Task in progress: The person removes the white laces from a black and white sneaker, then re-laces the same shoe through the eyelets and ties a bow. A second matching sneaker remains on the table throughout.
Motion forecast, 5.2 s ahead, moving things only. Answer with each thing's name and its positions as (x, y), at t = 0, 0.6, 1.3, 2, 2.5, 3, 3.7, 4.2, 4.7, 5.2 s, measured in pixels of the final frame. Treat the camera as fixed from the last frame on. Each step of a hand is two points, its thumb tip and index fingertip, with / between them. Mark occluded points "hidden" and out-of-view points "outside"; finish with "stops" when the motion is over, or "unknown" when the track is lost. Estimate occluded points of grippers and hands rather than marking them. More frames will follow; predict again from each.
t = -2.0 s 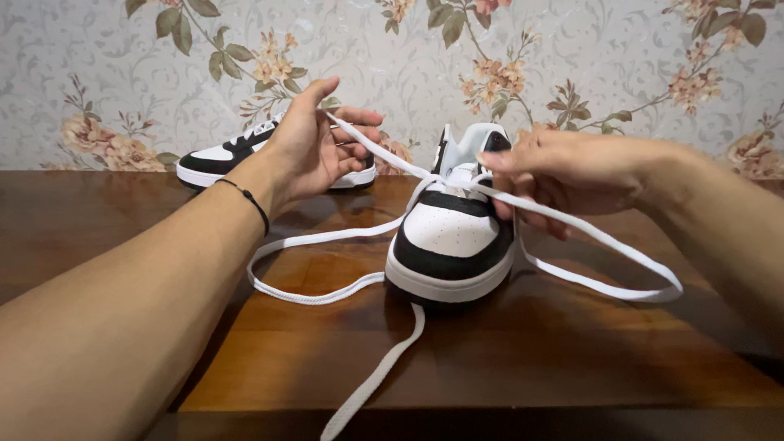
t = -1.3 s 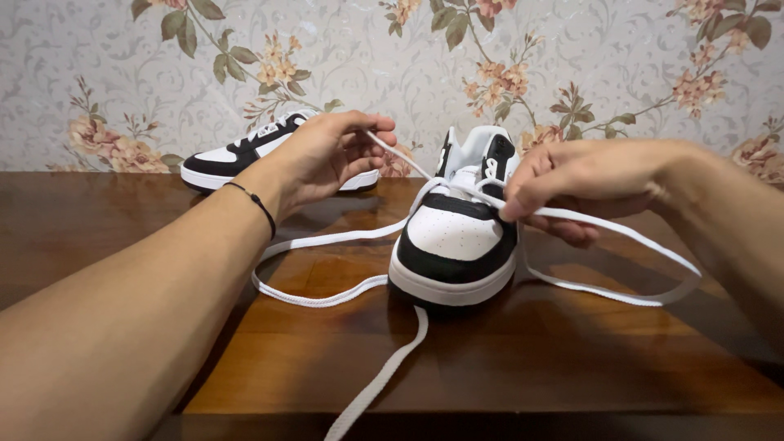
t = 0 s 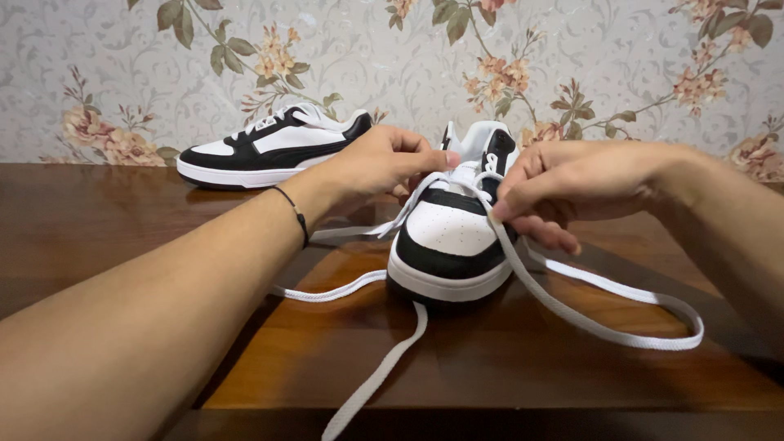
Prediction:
white shoelace: (459, 183) (466, 180) (465, 180) (459, 175) (454, 173) (454, 173) (484, 180) (487, 179) (447, 169) (441, 168)
black and white sneaker: (453, 222) (457, 218) (458, 219) (461, 209) (463, 209) (462, 209) stops
left hand: (455, 160)/(435, 179) (460, 156)/(442, 182) (457, 155)/(440, 183) (442, 143)/(420, 170) (445, 143)/(429, 180) (447, 149)/(434, 180) (472, 168)/(460, 176) (482, 164)/(488, 147) (322, 51)/(337, 68) (328, 113)/(350, 87)
right hand: (490, 216)/(530, 238) (494, 208)/(530, 236) (500, 195)/(532, 218) (484, 150)/(472, 157) (461, 164)/(463, 173) (465, 157)/(454, 177) (521, 124)/(504, 146) (506, 112)/(504, 150) (491, 152)/(481, 169) (482, 166)/(482, 161)

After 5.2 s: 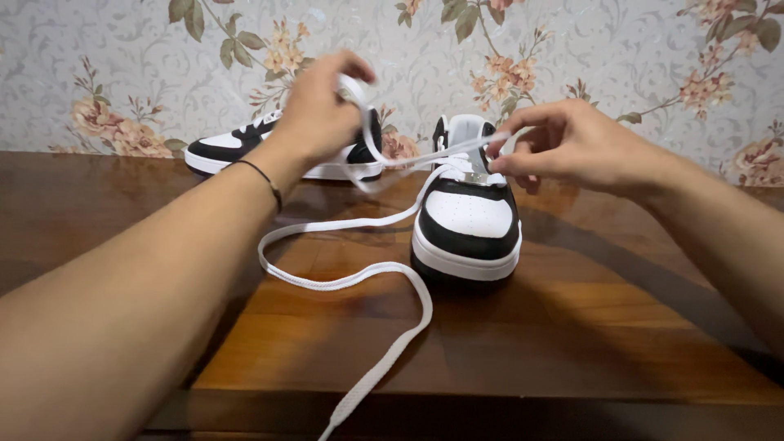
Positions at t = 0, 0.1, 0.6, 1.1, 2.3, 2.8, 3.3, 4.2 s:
white shoelace: (451, 168) (451, 169) (469, 183) (480, 180) (479, 189) (479, 186) (470, 192) (468, 193)
left hand: (338, 110)/(361, 85) (357, 121)/(388, 113) (476, 175)/(472, 168) (508, 196)/(492, 187) (485, 149)/(479, 168) (480, 122)/(476, 165) (433, 78)/(470, 141) (439, 83)/(471, 144)
right hand: (493, 167)/(493, 162) (493, 166)/(488, 163) (495, 158)/(489, 182) (528, 150)/(511, 167) (523, 182)/(526, 214) (526, 207)/(532, 234) (521, 197)/(525, 219) (530, 214)/(537, 235)

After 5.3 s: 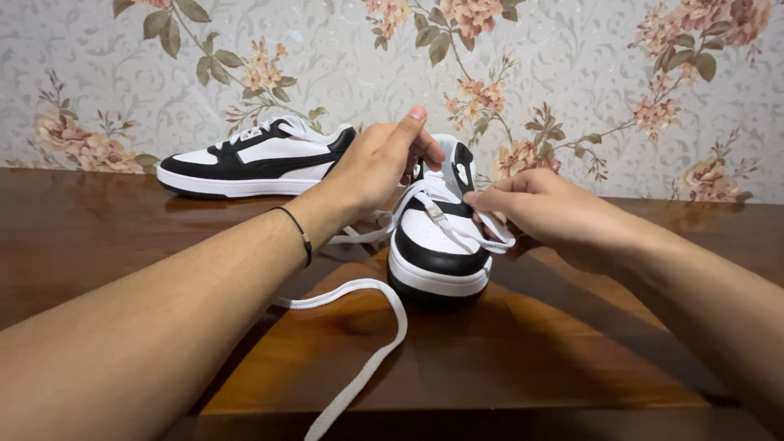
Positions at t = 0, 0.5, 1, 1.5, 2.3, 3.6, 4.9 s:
left hand: (417, 110)/(437, 162) (445, 138)/(443, 163) (434, 146)/(431, 141) (425, 158)/(412, 159) (372, 98)/(379, 123) (433, 162)/(408, 185) (431, 160)/(407, 190)
right hand: (472, 194)/(478, 229) (486, 226)/(489, 260) (474, 193)/(491, 234) (480, 229)/(496, 266) (479, 209)/(486, 245) (482, 202)/(496, 247) (486, 220)/(494, 256)

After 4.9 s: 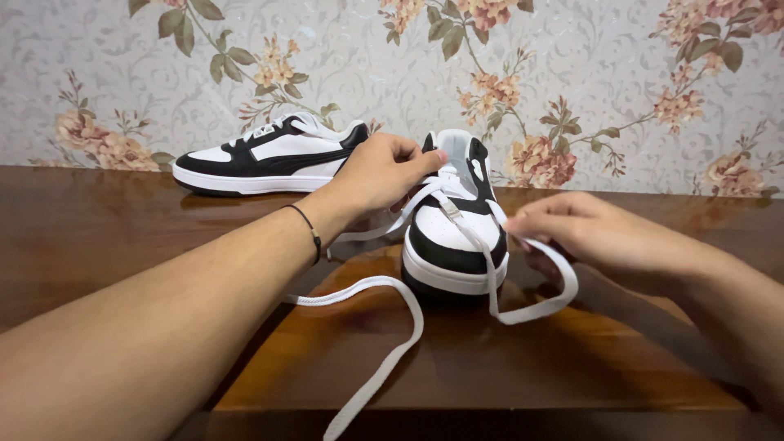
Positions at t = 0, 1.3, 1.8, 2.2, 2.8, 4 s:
left hand: (444, 156)/(420, 187) (356, 106)/(338, 139) (442, 159)/(418, 184) (442, 159)/(414, 176) (442, 156)/(417, 187) (443, 158)/(422, 183)
right hand: (501, 217)/(509, 254) (488, 201)/(514, 235) (490, 215)/(517, 247) (489, 219)/(508, 249) (501, 207)/(503, 229) (519, 217)/(530, 237)

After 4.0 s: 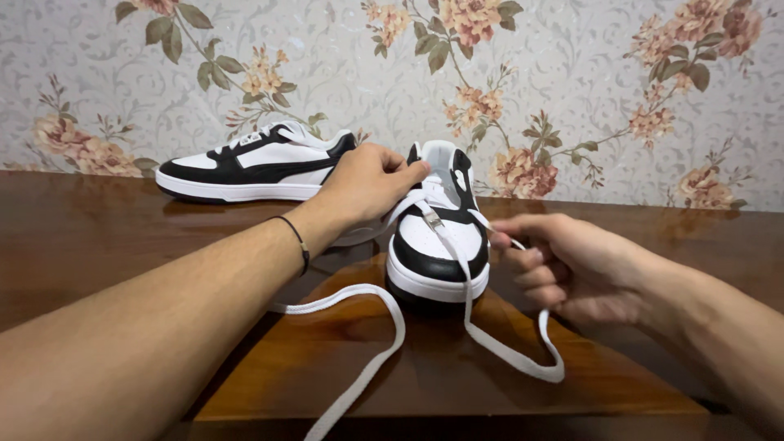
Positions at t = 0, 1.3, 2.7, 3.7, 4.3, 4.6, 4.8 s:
left hand: (426, 169)/(406, 193) (394, 131)/(401, 173) (337, 142)/(345, 156) (390, 151)/(401, 162) (405, 149)/(404, 162) (406, 152)/(405, 161) (401, 146)/(409, 159)
right hand: (499, 226)/(510, 246) (478, 212)/(483, 235) (489, 234)/(508, 273) (496, 245)/(509, 276) (472, 208)/(475, 240) (480, 229)/(504, 268) (497, 241)/(524, 278)

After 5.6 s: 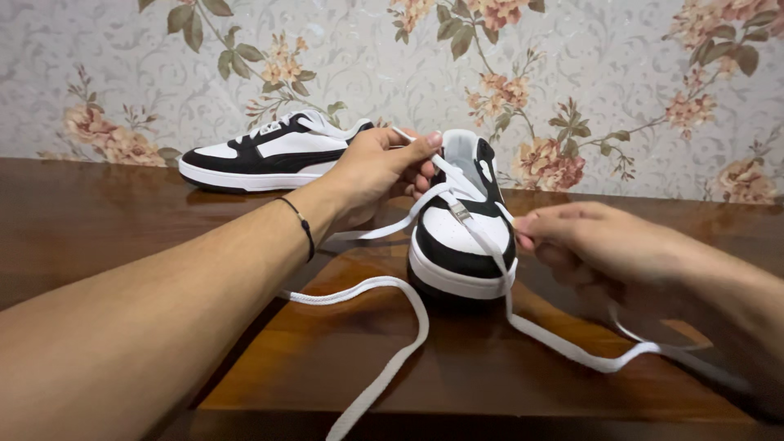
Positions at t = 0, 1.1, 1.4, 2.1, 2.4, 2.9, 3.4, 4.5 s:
left hand: (433, 140)/(430, 160) (444, 154)/(445, 162) (440, 150)/(444, 163) (446, 164)/(445, 162) (447, 165)/(444, 163) (446, 166)/(442, 166) (443, 171)/(440, 167) (423, 70)/(484, 96)
right hand: (521, 225)/(531, 257) (531, 244)/(540, 277) (510, 205)/(523, 242) (540, 240)/(557, 273) (568, 239)/(573, 263) (583, 186)/(610, 213) (602, 140)/(580, 147) (520, 165)/(507, 167)

